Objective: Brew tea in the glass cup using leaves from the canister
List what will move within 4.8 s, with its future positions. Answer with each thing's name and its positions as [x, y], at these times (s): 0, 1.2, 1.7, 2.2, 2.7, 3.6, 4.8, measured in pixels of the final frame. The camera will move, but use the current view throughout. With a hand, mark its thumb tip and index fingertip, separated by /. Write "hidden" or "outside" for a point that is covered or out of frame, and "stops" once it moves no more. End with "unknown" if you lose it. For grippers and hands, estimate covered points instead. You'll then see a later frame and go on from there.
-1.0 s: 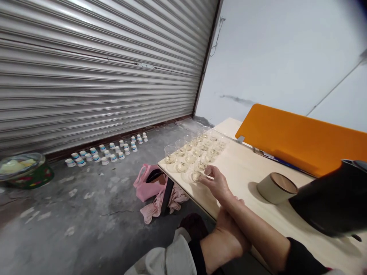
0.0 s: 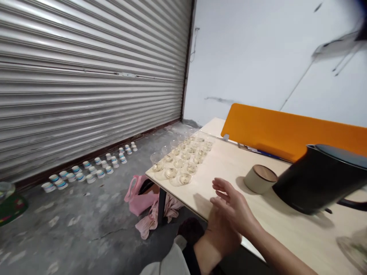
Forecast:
clear plastic cup: hidden hidden hidden [293, 220] [267, 207] stops
left hand: [240, 217]/[238, 200] [238, 230]/[244, 213] [239, 227]/[235, 211] [239, 224]/[236, 207] stops

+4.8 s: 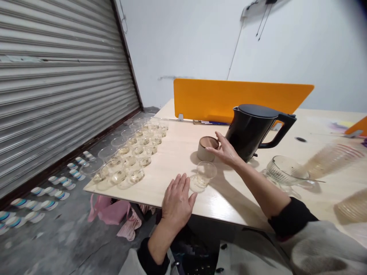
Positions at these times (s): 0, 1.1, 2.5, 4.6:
beige ceramic tea canister: [207, 150] [235, 189] [207, 202] [206, 204]
round wooden canister lid: [209, 143] [249, 181] [234, 189] [249, 180]
left hand: [194, 192]/[190, 178] [197, 205]/[191, 183] [215, 218]/[197, 186] [214, 217]/[196, 185]
right hand: [205, 149]/[213, 131] [234, 192]/[243, 159] [229, 196]/[233, 171] unknown

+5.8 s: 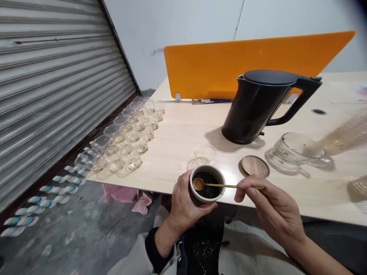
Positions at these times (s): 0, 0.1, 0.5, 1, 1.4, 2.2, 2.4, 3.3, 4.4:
beige ceramic tea canister: [206, 187] [206, 187] [206, 187] [206, 187] [206, 187] [206, 188] [207, 189] [206, 189] [198, 193]
round wooden canister lid: [254, 167] [254, 167] [254, 167] [254, 167] [254, 167] [254, 167] [254, 167] [259, 170] [191, 197]
long gold spoon: [228, 186] [229, 183] [232, 174] [242, 157] [229, 151] [266, 142] [354, 148] [329, 158] [329, 158]
left hand: [214, 201]/[194, 171] [214, 201]/[194, 170] [215, 201]/[194, 170] [214, 200]/[194, 170] [213, 200]/[194, 171] [212, 200]/[194, 171] [211, 199]/[194, 172] [212, 200]/[195, 172] [210, 193]/[200, 173]
right hand: [247, 188]/[239, 189] [249, 185]/[242, 183] [254, 171]/[248, 172] [267, 154]/[263, 155] [245, 151]/[240, 149] [291, 144]/[288, 144] outside [255, 173]/[260, 158] [200, 194]/[193, 171]

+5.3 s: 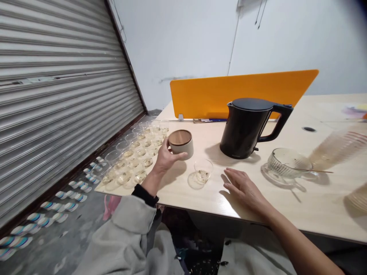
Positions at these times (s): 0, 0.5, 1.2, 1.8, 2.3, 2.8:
beige ceramic tea canister: [181, 146] [203, 147] stops
round wooden canister lid: [179, 137] [203, 140] stops
left hand: [188, 153]/[176, 137] [206, 156]/[201, 139] [205, 157]/[205, 138] [192, 144]/[187, 131] [201, 180]/[195, 153] [205, 179]/[199, 162]
right hand: [224, 183]/[223, 171] [212, 185]/[208, 170] [262, 141]/[268, 132] unknown

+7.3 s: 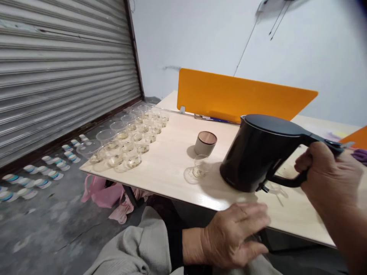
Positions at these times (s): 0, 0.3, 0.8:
black electric kettle: [258, 153] [248, 140] [244, 132]
left hand: [273, 260]/[273, 220] [244, 252]/[250, 240] [187, 178]/[190, 171]
right hand: [310, 144]/[314, 159] [289, 130]/[288, 139] [276, 120]/[276, 129]

